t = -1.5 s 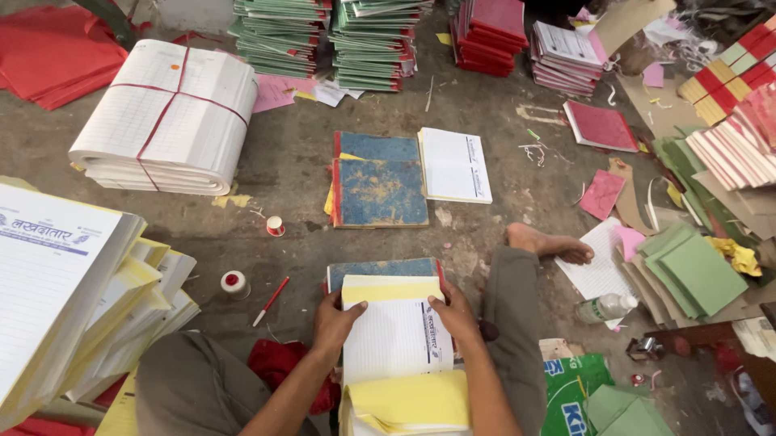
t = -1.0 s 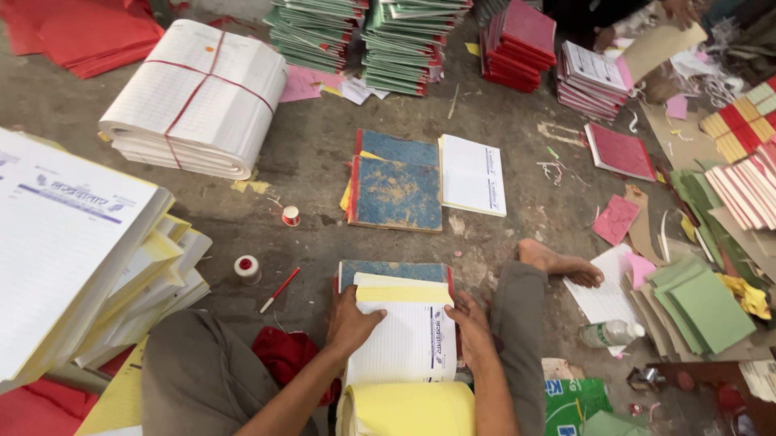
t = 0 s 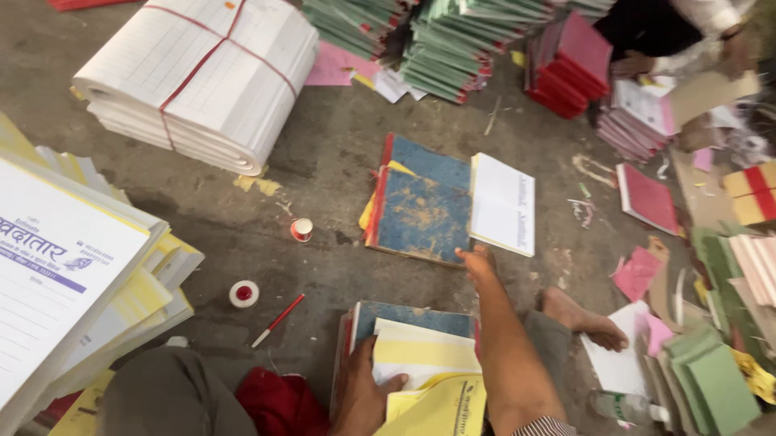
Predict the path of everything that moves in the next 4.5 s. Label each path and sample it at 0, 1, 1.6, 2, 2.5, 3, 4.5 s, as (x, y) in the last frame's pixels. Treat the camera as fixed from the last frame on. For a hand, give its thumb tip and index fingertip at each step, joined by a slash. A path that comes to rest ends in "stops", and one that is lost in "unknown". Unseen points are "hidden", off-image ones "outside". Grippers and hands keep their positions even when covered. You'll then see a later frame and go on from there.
worn blue book with red spine: (420, 218) (452, 208) outside outside (728, 320) (552, 334) (421, 374)
stack of white and yellow printed sheets: (427, 388) (426, 380) (426, 404) outside (437, 396) outside outside
left hand: (403, 379)/(381, 336) (399, 383)/(374, 332) (480, 346)/(461, 295) (599, 310)/(632, 263) (489, 395)/(475, 357) outside outside
right hand: (455, 248)/(475, 244) (487, 222)/(489, 213) (714, 321)/(670, 252) (699, 338)/(705, 282) (716, 395)/(706, 351) (618, 367)/(623, 336) (463, 401)/(474, 362)

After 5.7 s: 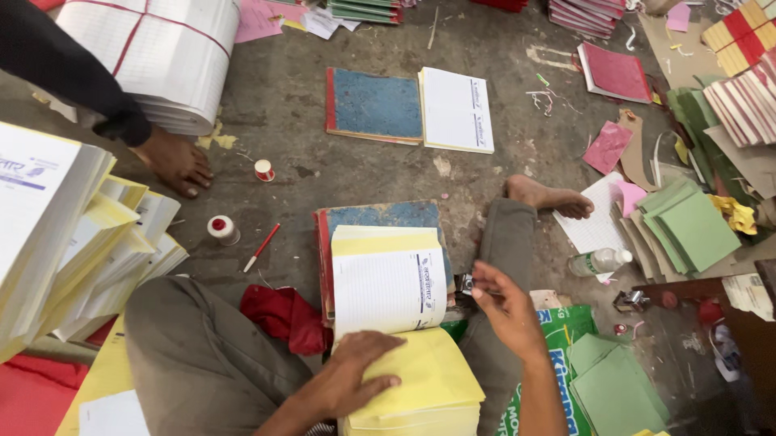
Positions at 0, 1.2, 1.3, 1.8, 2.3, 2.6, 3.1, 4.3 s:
stack of white and yellow printed sheets: (400, 333) (395, 327) (395, 327) (392, 333) (395, 329) (395, 328) (398, 330) (393, 312)
left hand: (394, 379)/(395, 336) (366, 310)/(324, 273) (365, 308)/(324, 271) (359, 300)/(322, 264) (341, 271)/(322, 237) (342, 268)/(324, 236) (344, 271)/(331, 239) (368, 237)/(361, 253)
right hand: (476, 293)/(480, 267) (441, 257)/(437, 244) (438, 259)/(442, 245) (425, 265)/(454, 234) (385, 302)/(386, 275) (383, 307)/(385, 277) (384, 313)/(383, 278) (379, 281)/(381, 277)

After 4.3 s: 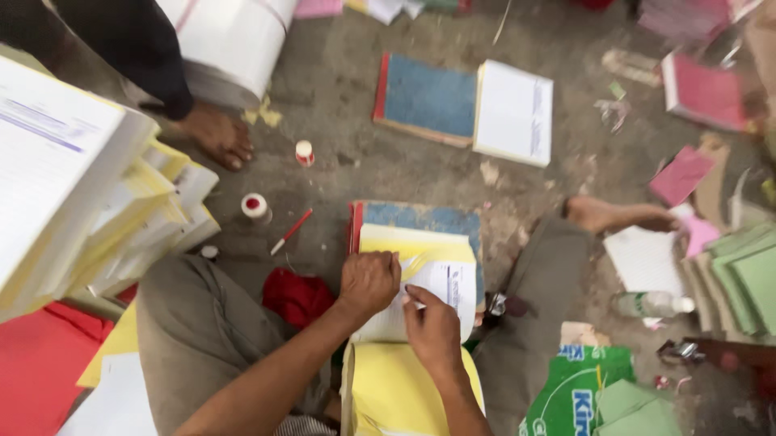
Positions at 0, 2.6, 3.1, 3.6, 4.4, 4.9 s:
stack of white and yellow printed sheets: (413, 339) (462, 256) (456, 273) (429, 298) (415, 323) (430, 300)
left hand: (397, 257)/(388, 271) outside/(734, 205) (761, 249)/(697, 218) (492, 299)/(486, 238) (363, 315)/(371, 251) (567, 264)/(549, 241)

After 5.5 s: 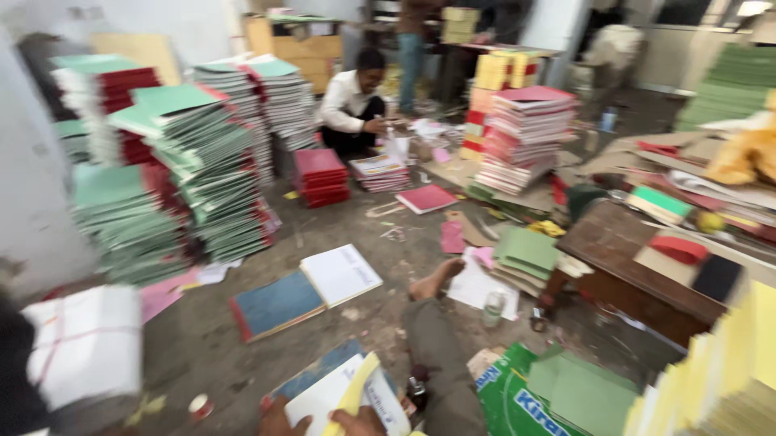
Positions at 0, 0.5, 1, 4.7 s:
stack of white and yellow printed sheets: (352, 402) (330, 428) (322, 431) hidden
left hand: (327, 401)/(310, 375) outside/(266, 412) (291, 434)/(266, 407) (156, 406)/(136, 421)
right hand: (332, 409)/(333, 410) (314, 417)/(316, 421) (302, 422)/(311, 422) (204, 416)/(217, 416)

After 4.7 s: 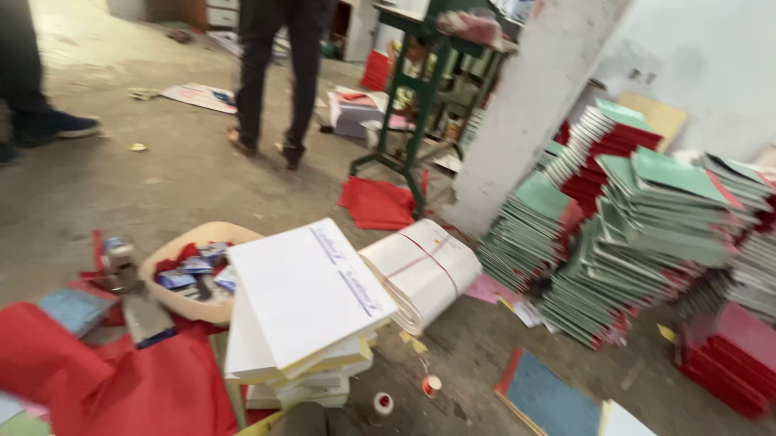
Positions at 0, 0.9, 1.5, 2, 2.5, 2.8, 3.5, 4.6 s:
left hand: (440, 359)/(423, 350) outside outside outside/(434, 424) outside outside outside outside
right hand: (453, 403)/(451, 410) outside outside outside outside outside outside outside

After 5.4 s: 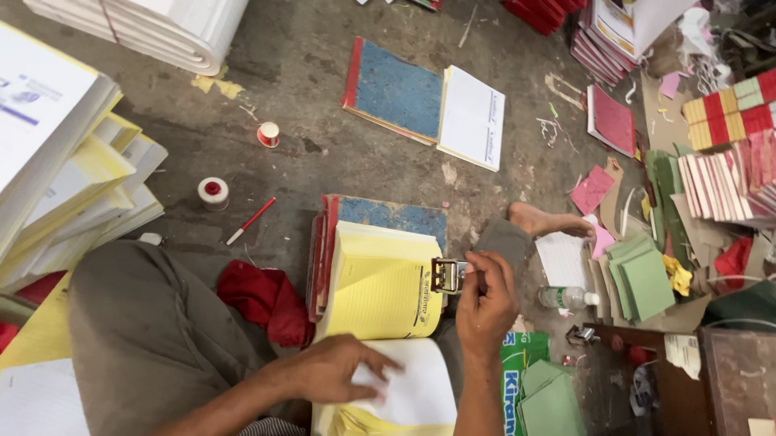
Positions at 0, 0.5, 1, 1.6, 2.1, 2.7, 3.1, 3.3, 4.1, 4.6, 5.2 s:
metal numbering stamp with dark knob: (453, 276) (437, 281) (446, 272) (455, 272) (432, 278) (450, 262) (442, 271) (429, 278) (433, 269) (436, 277) (434, 284)
left hand: (374, 371)/(386, 357) (339, 296)/(359, 271) (356, 308)/(370, 281) (376, 351)/(390, 337) (342, 295)/(363, 271) (340, 290)/(361, 271) (356, 303)/(366, 275) (342, 292)/(361, 269) (369, 328)/(383, 303) (376, 323)/(383, 299) (370, 315)/(378, 289)
right hand: (473, 266)/(473, 255) (452, 268)/(451, 253) (466, 262)/(466, 250) (477, 258)/(478, 244) (447, 261)/(446, 246) (470, 257)/(472, 241) (462, 260)/(462, 243) (448, 264)/(446, 246) (455, 261)/(455, 243) stops

